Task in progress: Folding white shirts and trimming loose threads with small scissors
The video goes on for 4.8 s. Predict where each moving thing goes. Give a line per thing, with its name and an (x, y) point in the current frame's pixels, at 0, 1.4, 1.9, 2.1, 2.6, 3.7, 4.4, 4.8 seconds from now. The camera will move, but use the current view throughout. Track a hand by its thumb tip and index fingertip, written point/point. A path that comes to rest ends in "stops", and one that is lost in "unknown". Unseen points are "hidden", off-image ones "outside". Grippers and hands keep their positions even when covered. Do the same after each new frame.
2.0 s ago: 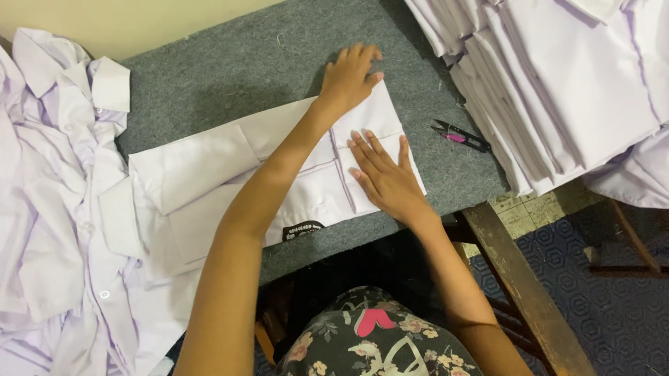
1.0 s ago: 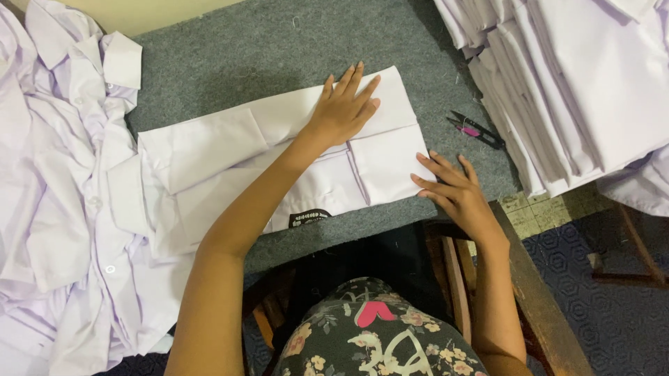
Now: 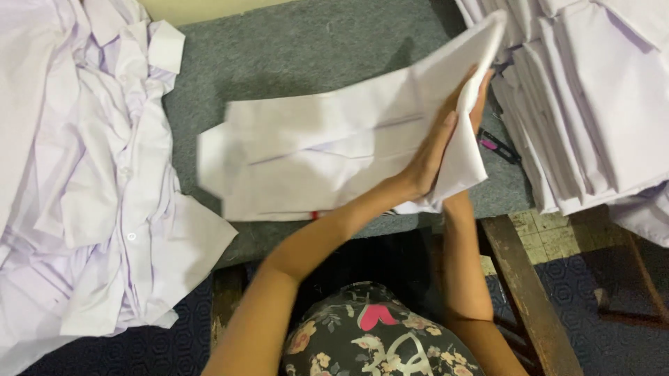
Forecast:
white shirt with flag patch: (345, 146) (292, 150) (286, 156) (291, 151) (339, 146) (334, 151) stops
left hand: (458, 114)/(470, 69) (232, 188)/(258, 165) (252, 214)/(249, 210) (249, 206)/(250, 208) (259, 101)/(259, 93) (280, 183)/(259, 160) (334, 119)/(321, 89) (367, 109)/(364, 81)
right hand: (426, 112)/(437, 69) (262, 161)/(259, 135) (272, 136)/(263, 124) (333, 68)/(340, 68) (411, 184)/(411, 186) (415, 159)/(428, 154) (360, 111)/(356, 88) (366, 112)/(369, 83)

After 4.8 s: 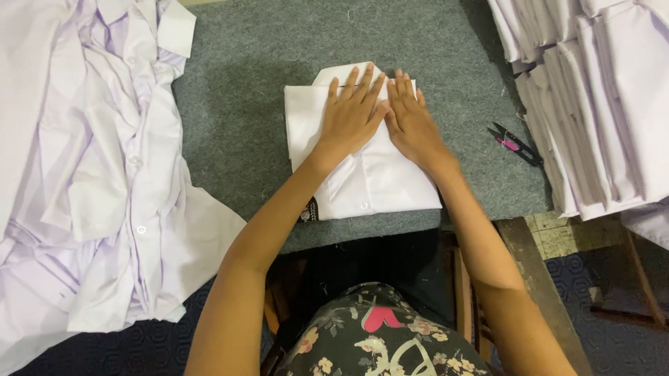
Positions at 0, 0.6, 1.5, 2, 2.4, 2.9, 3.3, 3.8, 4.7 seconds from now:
white shirt with flag patch: (362, 148) (362, 148) (362, 148) (362, 148) (362, 148) (362, 148) (362, 148) (360, 151) (340, 146)
left hand: (386, 104)/(383, 75) (381, 103)/(383, 74) (371, 98)/(373, 66) (326, 112)/(309, 79) (354, 115)/(353, 87) (340, 167)/(322, 130) (314, 171)/(291, 138) (305, 145)/(309, 159) (384, 126)/(360, 138)
right hand: (386, 108)/(390, 77) (413, 182)/(413, 145) (315, 231)/(295, 215) (379, 159)/(377, 128) (356, 113)/(355, 86) (371, 157)/(374, 124) (395, 164)/(381, 143) (434, 179)/(423, 172) (426, 181)/(417, 173)

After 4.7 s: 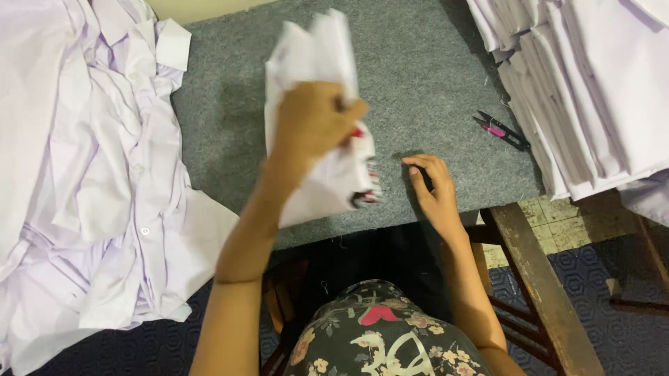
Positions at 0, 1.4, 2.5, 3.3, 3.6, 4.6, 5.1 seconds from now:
white shirt with flag patch: (319, 131) (360, 139) stops
left hand: (363, 111)/(342, 126) (294, 80)/(297, 87) (293, 87)/(293, 87) (290, 91)/(290, 87) (321, 90)/(330, 77) (393, 93)/(399, 75) (392, 95)/(399, 76)
right hand: (413, 167)/(404, 159) (405, 68)/(406, 74) (408, 84)/(417, 74) (414, 76)/(412, 66) (424, 61)/(422, 58) (370, 211)/(368, 204) (323, 248)/(309, 213)

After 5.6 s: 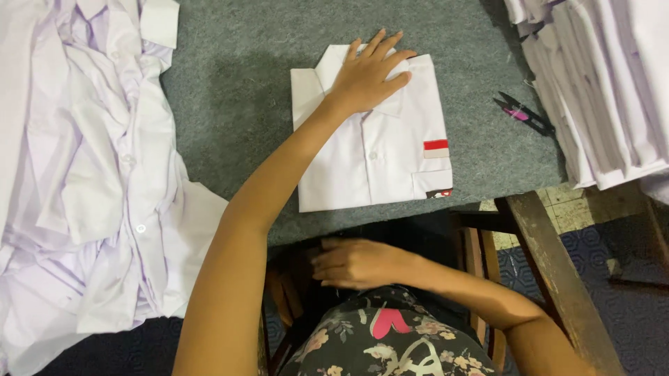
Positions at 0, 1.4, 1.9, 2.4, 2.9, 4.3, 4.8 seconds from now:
white shirt with flag patch: (371, 131) (371, 131) (371, 131) (371, 131) (371, 131) outside outside
left hand: (407, 75)/(414, 55) (403, 75)/(409, 57) (404, 71)/(411, 54) (401, 58)/(415, 43) (280, 121)/(266, 106) outside outside
right hand: (326, 286)/(315, 277) (448, 212)/(445, 208) (419, 205)/(438, 198) (463, 172)/(457, 167) (460, 128)/(459, 113) unknown

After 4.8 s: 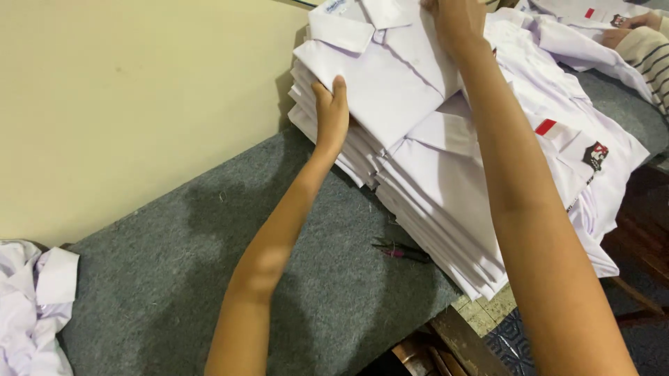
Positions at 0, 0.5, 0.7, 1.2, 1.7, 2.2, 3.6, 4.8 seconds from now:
white shirt with flag patch: (392, 68) (375, 137) stops
white collared shirt: outside outside outside outside outside outside (382, 225) (310, 287)
left hand: (338, 78)/(332, 77) (359, 33)/(347, 8) (359, 60)/(347, 39) (290, 116)/(286, 95) outside outside (334, 366)/(341, 341) (217, 367)/(186, 345)
right hand: (431, 11)/(434, 17) (373, 14)/(373, 7) (369, 32)/(368, 24) (327, 74)/(327, 62) (134, 352)/(127, 354) outside (81, 264)/(116, 230) (343, 206)/(346, 208)

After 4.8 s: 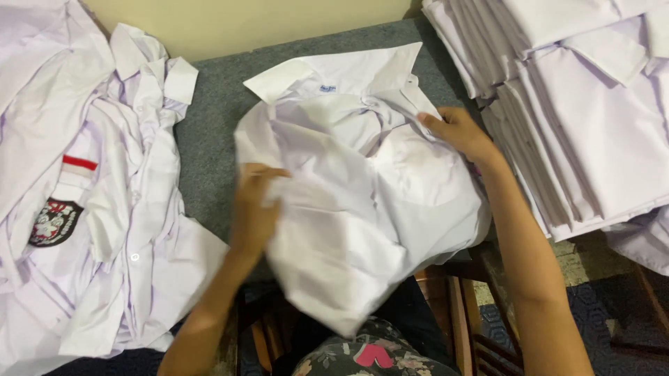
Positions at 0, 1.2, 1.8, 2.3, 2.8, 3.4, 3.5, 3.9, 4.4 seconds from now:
white collared shirt: (361, 183) (314, 202) (315, 194) (316, 184) stops
black and pink thread snips: hidden hidden (456, 126) (470, 116) (466, 117) (464, 124) (462, 124) (455, 123) (482, 117)
left hand: (281, 193)/(266, 163) (397, 140)/(375, 116) (390, 127)/(396, 105) (398, 128)/(407, 93) (413, 124)/(416, 85) (412, 123)/(416, 88) (412, 123)/(415, 88) (414, 121)/(418, 87) (413, 112)/(418, 81)
right hand: (428, 115)/(428, 119) (473, 168)/(495, 157) (428, 134)/(435, 133) (443, 120)/(446, 119) (441, 123)/(439, 125) (432, 120)/(438, 104) (432, 120)/(435, 108) (438, 116)/(438, 117) (461, 116)/(467, 116)

